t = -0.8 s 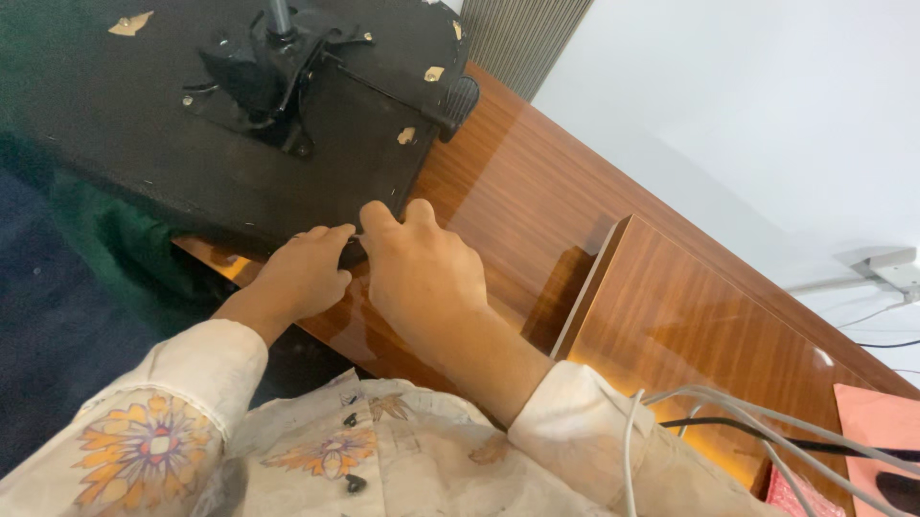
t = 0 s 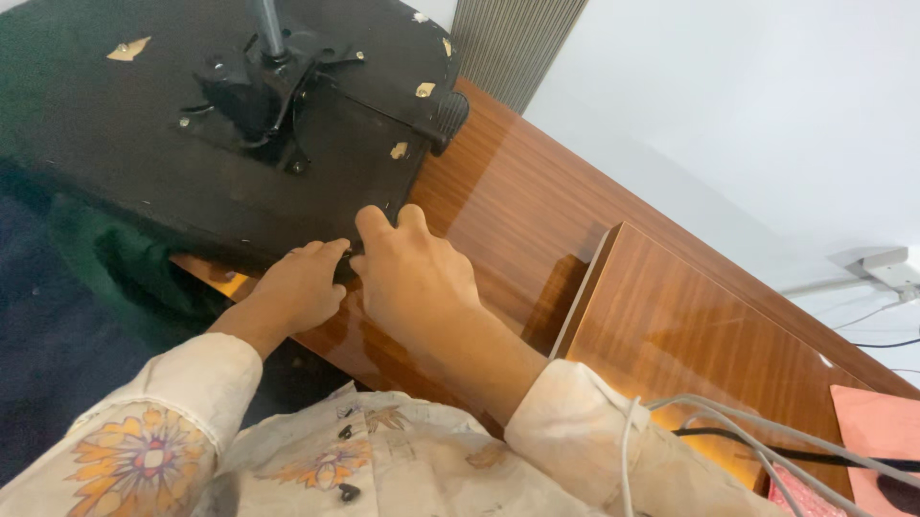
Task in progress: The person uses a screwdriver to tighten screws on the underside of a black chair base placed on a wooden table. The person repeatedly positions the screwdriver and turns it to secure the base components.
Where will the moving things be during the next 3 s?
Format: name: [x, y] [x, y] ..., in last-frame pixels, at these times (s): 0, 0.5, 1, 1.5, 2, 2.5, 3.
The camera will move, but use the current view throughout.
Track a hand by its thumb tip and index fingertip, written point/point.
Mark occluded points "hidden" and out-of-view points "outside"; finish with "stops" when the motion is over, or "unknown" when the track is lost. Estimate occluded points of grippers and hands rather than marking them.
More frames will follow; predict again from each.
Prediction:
small screwdriver: [354, 253] [352, 252] [358, 242] [364, 232] [360, 245] [356, 249] [350, 246]
right hand: [360, 268]/[377, 243] [364, 256]/[385, 245] [365, 296]/[348, 268] [369, 301]/[341, 265] [386, 285]/[375, 240] [366, 273]/[379, 242] [347, 259]/[368, 245]

